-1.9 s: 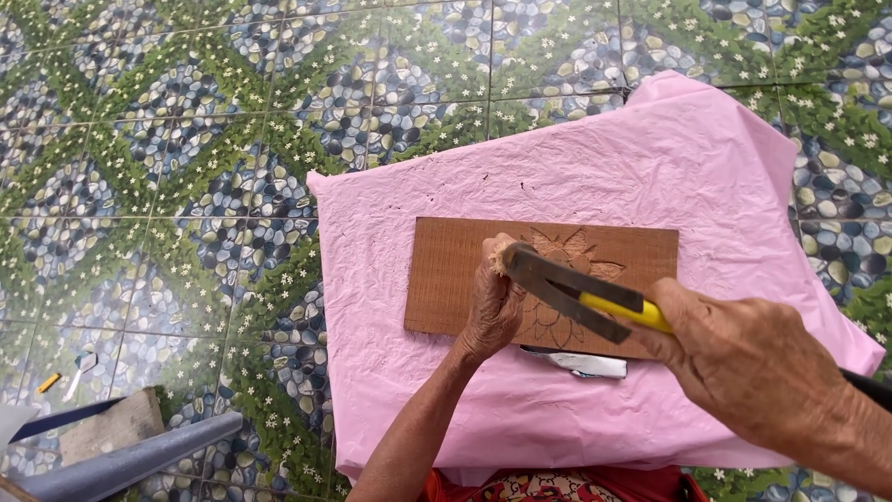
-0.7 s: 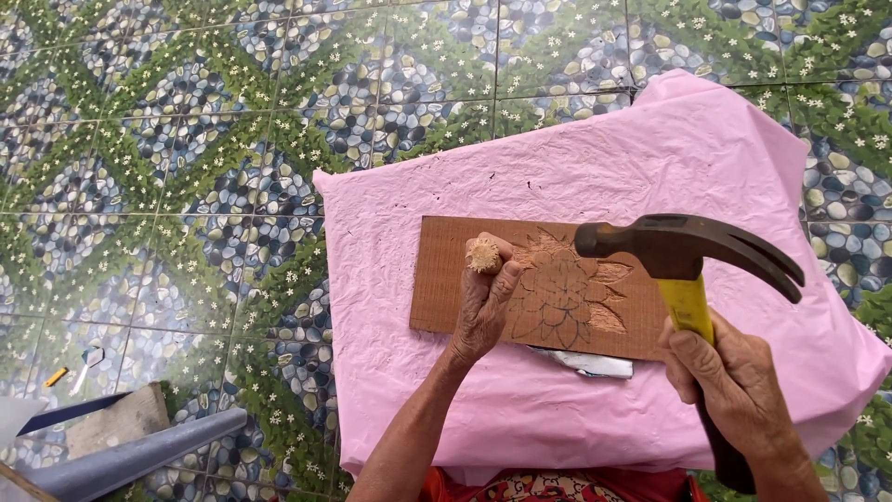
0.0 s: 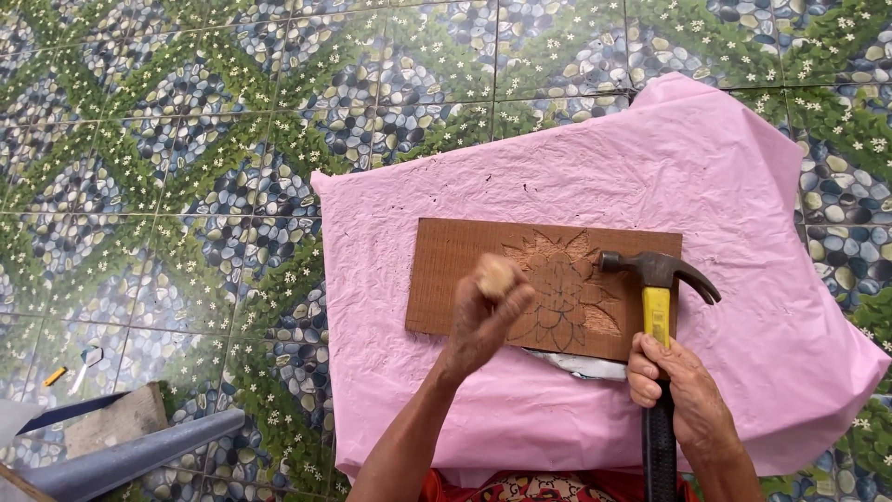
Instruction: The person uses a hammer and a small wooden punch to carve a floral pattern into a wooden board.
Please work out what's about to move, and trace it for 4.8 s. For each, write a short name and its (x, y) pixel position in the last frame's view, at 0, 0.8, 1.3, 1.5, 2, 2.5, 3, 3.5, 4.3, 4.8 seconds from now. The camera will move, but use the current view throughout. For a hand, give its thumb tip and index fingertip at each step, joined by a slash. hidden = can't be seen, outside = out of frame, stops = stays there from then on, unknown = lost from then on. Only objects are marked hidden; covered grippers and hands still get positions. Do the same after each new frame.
wooden-handled carving chisel: (495, 280) (460, 305) (478, 263) (483, 262) (486, 261) (500, 259) (492, 262) (493, 260) (497, 260) (505, 253)
left hand: (530, 291)/(524, 291) (501, 319)/(502, 301) (511, 270)/(509, 264) (515, 269)/(515, 264) (517, 267)/(516, 264) (527, 270)/(527, 264) (524, 269)/(519, 266) (523, 268)/(521, 264) (527, 270)/(523, 266) (538, 264)/(529, 259)

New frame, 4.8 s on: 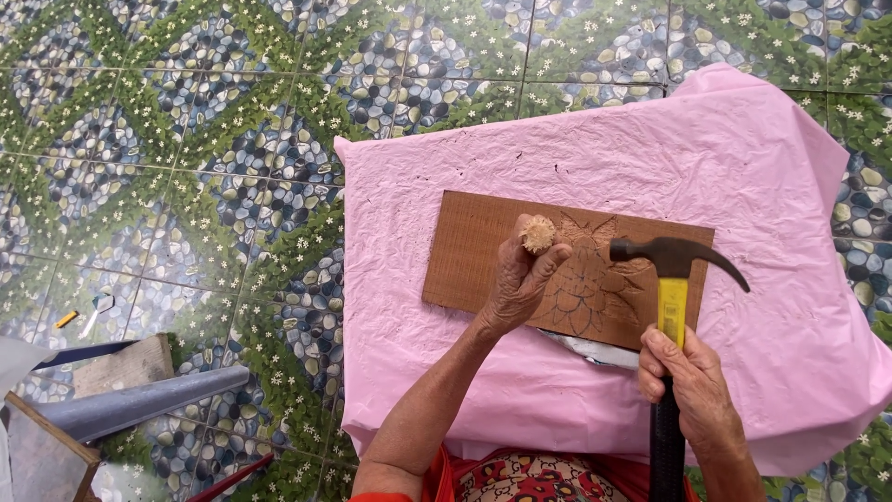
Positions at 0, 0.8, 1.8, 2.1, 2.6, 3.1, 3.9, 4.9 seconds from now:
claw hammer with yellow and black handle: (672, 310) (664, 289) (709, 314) (708, 323) (709, 326) (749, 323) (728, 358) (674, 323)
wooden-handled carving chisel: (535, 238) (546, 242) (478, 232) (509, 255) (484, 301) (396, 318) (399, 265) (491, 243)
left hand: (569, 252)/(560, 247) (576, 252)/(571, 232) (518, 235)/(517, 244) (525, 254)/(525, 252) (522, 287)/(504, 298) (423, 308)/(417, 283) (415, 267)/(416, 255) (524, 248)/(522, 245)
right hand: (657, 336)/(647, 339) (667, 337)/(680, 353) (697, 337)/(680, 340) (694, 346)/(681, 345) (697, 348)/(682, 347) (717, 346)/(712, 333) (701, 388)/(694, 368) (669, 345)/(650, 347)

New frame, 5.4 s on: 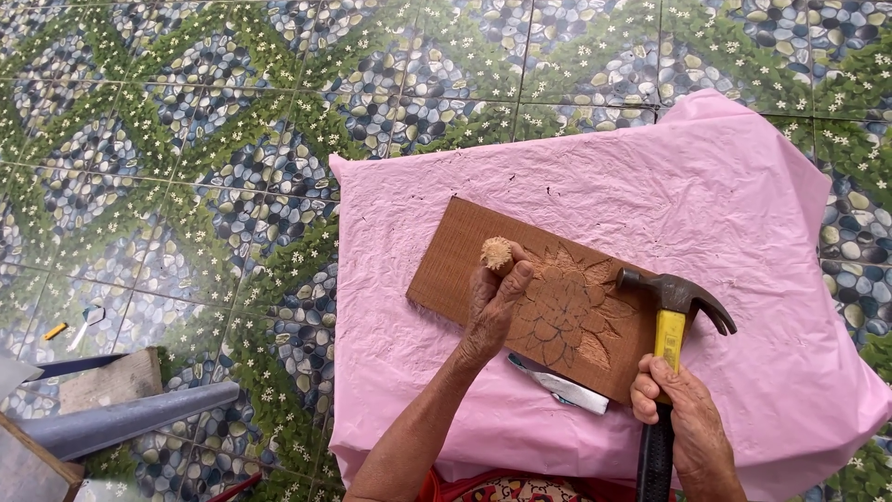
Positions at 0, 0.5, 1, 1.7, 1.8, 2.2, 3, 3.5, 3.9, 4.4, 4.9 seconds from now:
claw hammer with yellow and black handle: (669, 339) (668, 338) (669, 336) (670, 325) (687, 326) (658, 308) (666, 310) (662, 313) (657, 315) (698, 311) (721, 319)
wooden-handled carving chisel: (499, 258) (506, 266) (509, 273) (525, 273) (525, 271) (507, 268) (513, 276) (516, 277) (509, 277) (528, 272) (530, 274)
left hand: (527, 270)/(531, 259) (539, 282)/(536, 277) (547, 287)/(536, 285) (556, 279)/(550, 272) (559, 280)/(550, 278) (545, 277)/(539, 281) (549, 284)/(544, 287) (551, 284)/(557, 273) (546, 283)/(550, 276) (561, 281)/(552, 280) (561, 285)/(555, 281)
right hand: (660, 362)/(644, 365) (656, 362)/(643, 364) (651, 362)/(641, 364) (663, 369)/(658, 302) (666, 361)/(661, 326) (660, 357)/(657, 333) (664, 364)/(663, 350) (663, 371)/(661, 310) (659, 374)/(657, 313) (691, 367)/(684, 308) (711, 363)/(709, 315)

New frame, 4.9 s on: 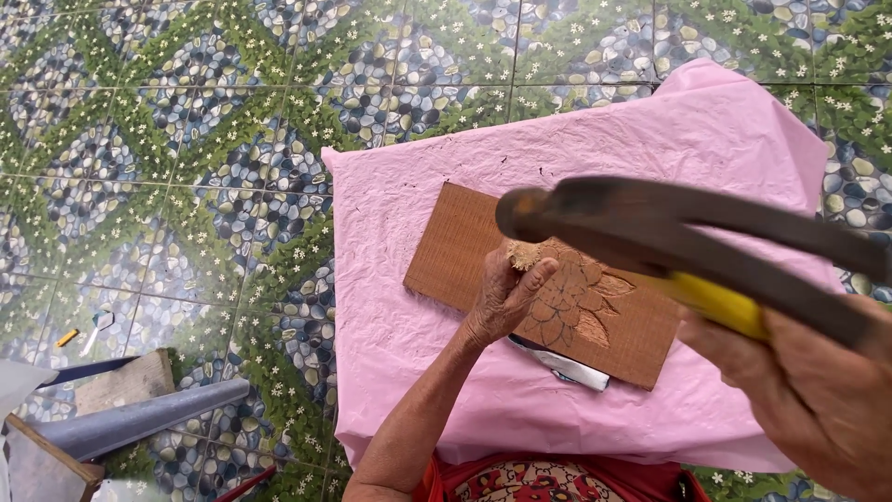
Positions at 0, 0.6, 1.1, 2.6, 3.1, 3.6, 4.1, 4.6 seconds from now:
claw hammer with yellow and black handle: (711, 290) (688, 297) (612, 294) (771, 297) (622, 288) (632, 294) (633, 284) (627, 279)
left hand: (553, 266)/(547, 262) (554, 274)/(551, 266) (562, 273)/(550, 266) (557, 243)/(548, 262) (558, 256)/(551, 254) stops
right hand: (703, 334)/(699, 287) (677, 328)/(663, 305) (638, 333)/(666, 325) (741, 343)/(730, 330) (642, 334)/(656, 306) (657, 340)/(686, 327) (665, 325)/(677, 297) (662, 320)/(666, 280)

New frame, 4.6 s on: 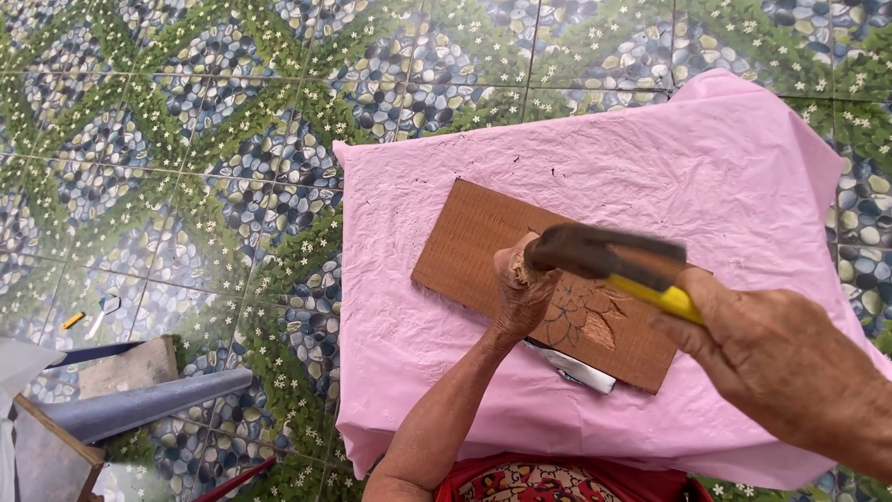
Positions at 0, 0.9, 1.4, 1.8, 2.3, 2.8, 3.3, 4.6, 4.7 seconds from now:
claw hammer with yellow and black handle: (638, 284) (663, 306) (658, 309) (655, 309) (663, 305) (669, 307) (656, 302) (629, 308) (639, 301)
wooden-handled carving chisel: (520, 268) (486, 253) (487, 255) (489, 256) (508, 234) (505, 223) (484, 242) (529, 261) (520, 258)
left hand: (572, 262)/(558, 257) (517, 230)/(511, 255) (516, 229)/(512, 255) (517, 232)/(509, 257) (546, 237)/(532, 252) (536, 225)/(534, 231) (508, 225)/(499, 242) (567, 256)/(560, 271) (561, 260)/(551, 256)
right hand: (673, 327)/(678, 288) (688, 360)/(680, 298) (686, 361)/(682, 301) (682, 362)/(679, 304) (682, 357)/(668, 292) (689, 359)/(682, 311) (674, 353)/(681, 327) (669, 344)/(696, 332) (664, 345)/(691, 336)

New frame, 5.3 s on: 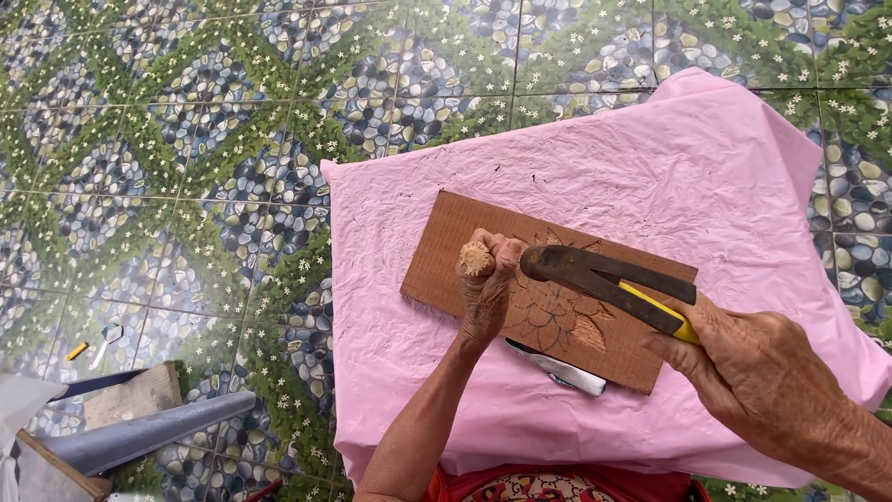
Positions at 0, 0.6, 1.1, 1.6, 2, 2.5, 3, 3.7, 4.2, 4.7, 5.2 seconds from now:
claw hammer with yellow and black handle: (636, 297) (633, 297) (605, 291) (596, 309) (613, 314) (632, 312) (647, 313) (648, 315) (644, 306) (585, 349) (588, 336)
wooden-handled carving chisel: (481, 262) (491, 265) (503, 273) (499, 277) (501, 277) (471, 273) (463, 284) (467, 290) (480, 301) (470, 315) (469, 309)
left hand: (516, 249)/(503, 261) (529, 258)/(517, 264) (539, 267)/(534, 259) (539, 263)/(530, 269) (541, 270)/(537, 276) (498, 250)/(485, 265) (485, 273)/(472, 275) (490, 277)/(479, 283) (515, 285)/(501, 290) (511, 306)/(494, 276) (512, 304)/(496, 274)
right hand: (663, 349)/(664, 323) (658, 350)/(655, 316) (631, 310)/(662, 312) (635, 337)/(660, 326) (637, 344)/(659, 321) (652, 357)/(645, 307) (652, 348)/(637, 358) (646, 337)/(633, 352) (637, 338)/(631, 347) (584, 387)/(566, 351) (596, 379)/(580, 329)

